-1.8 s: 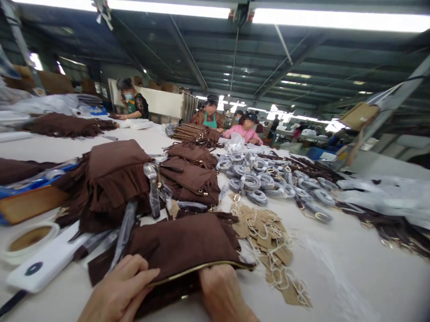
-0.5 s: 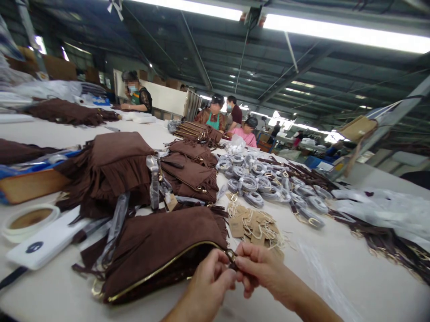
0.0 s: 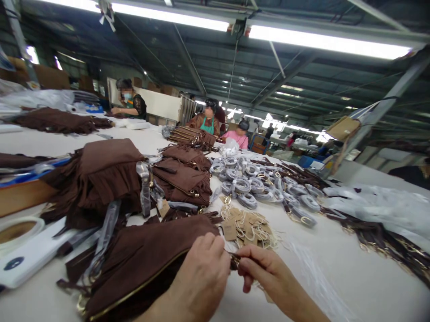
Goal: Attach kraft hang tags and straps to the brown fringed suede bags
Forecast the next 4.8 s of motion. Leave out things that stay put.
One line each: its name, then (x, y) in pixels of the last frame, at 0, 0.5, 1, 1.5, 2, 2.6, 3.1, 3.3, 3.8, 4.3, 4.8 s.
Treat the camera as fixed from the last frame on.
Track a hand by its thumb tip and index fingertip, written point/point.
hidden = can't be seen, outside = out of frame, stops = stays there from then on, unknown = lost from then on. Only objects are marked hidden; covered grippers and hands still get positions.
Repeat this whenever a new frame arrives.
brown fringed suede bag: (151, 264) (166, 261) (164, 260) (164, 261) (158, 260) (164, 259) (160, 263) (160, 263) (157, 262) stops
left hand: (222, 266)/(223, 271) (224, 265)/(222, 287) (197, 289)/(195, 301) (214, 320)/outside (200, 310)/(199, 316) outside outside outside (193, 306)/outside (207, 314)/(205, 313) (194, 311)/(199, 309)
right hand: (237, 258)/(236, 270) (246, 249)/(248, 266) (235, 259)/(238, 273) (239, 257)/(242, 273) (218, 288)/(208, 280) (215, 283)/(203, 285) (214, 293)/(200, 295) (212, 302)/(198, 299) (216, 295)/(227, 298) (216, 295)/(222, 313) (216, 287)/(220, 300)

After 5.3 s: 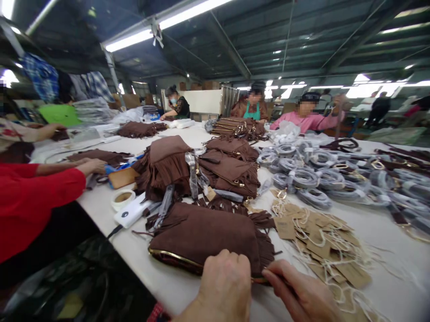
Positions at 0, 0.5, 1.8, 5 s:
brown fringed suede bag: (205, 238) (209, 235) (201, 244) (208, 223)
left hand: (241, 287)/(245, 278) (235, 267)/(238, 273) (220, 290)/(227, 299) (231, 279)/(235, 243)
right hand: (265, 275)/(267, 286) (266, 262)/(268, 276) (247, 293)/(255, 314) (320, 240)/(313, 242)

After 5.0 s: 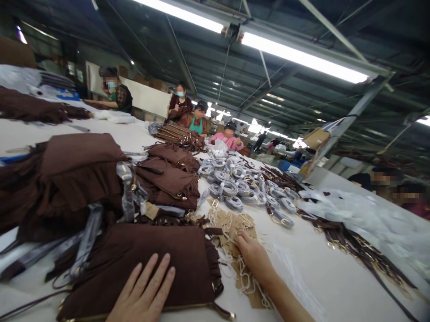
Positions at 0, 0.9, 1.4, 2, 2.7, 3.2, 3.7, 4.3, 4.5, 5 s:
kraft hang tag with string: hidden hidden (240, 270) hidden hidden outside outside outside outside outside
left hand: outside/(175, 277) (185, 303)/(192, 274) (186, 285)/(200, 245) unknown
right hand: (238, 243)/(234, 246) (249, 216)/(248, 222) (238, 226)/(241, 228) (211, 276)/(206, 281) unknown

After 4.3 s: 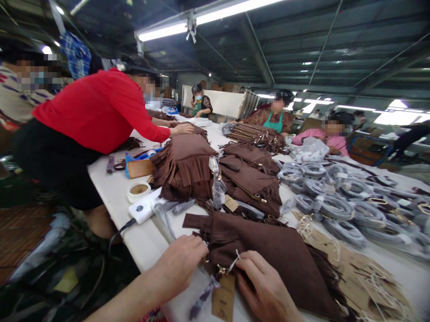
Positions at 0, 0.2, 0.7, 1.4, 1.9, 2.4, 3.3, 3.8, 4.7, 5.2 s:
kraft hang tag with string: (224, 298) (223, 300) (224, 304) (223, 306) (223, 306) (222, 310) (223, 315) (223, 314) (209, 285) (208, 287)
left hand: (188, 260)/(203, 263) (195, 261)/(201, 271) (195, 273)/(204, 267) (196, 278)/(206, 268) (199, 272)/(205, 268) (200, 274)/(206, 268) (199, 270)/(207, 274) (195, 243)/(200, 243) (204, 241)/(208, 241) (205, 254)/(203, 270)
right hand: (242, 270)/(233, 271) (241, 272)/(232, 271) (243, 258)/(242, 260) (211, 254)/(209, 266) (213, 259)/(211, 270) (212, 260)/(211, 271) (207, 263)/(208, 270) (217, 275)/(208, 263) (208, 253)/(209, 265) (208, 251)/(208, 259)

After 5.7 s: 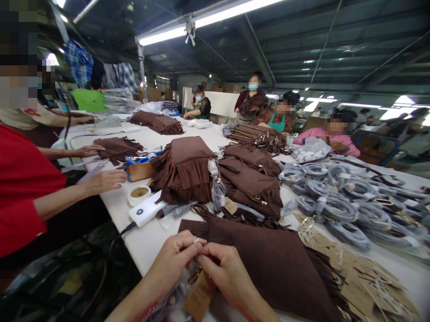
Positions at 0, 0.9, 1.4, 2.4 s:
kraft hang tag with string: (200, 296) (199, 296) (200, 295) (222, 276)
left hand: (204, 244)/(205, 260) (200, 252)/(201, 254) (197, 248)/(197, 260) (196, 263)/(198, 254)
right hand: (199, 257)/(194, 269) (202, 258)/(198, 272) (202, 255)/(201, 271) (214, 269)/(215, 258)

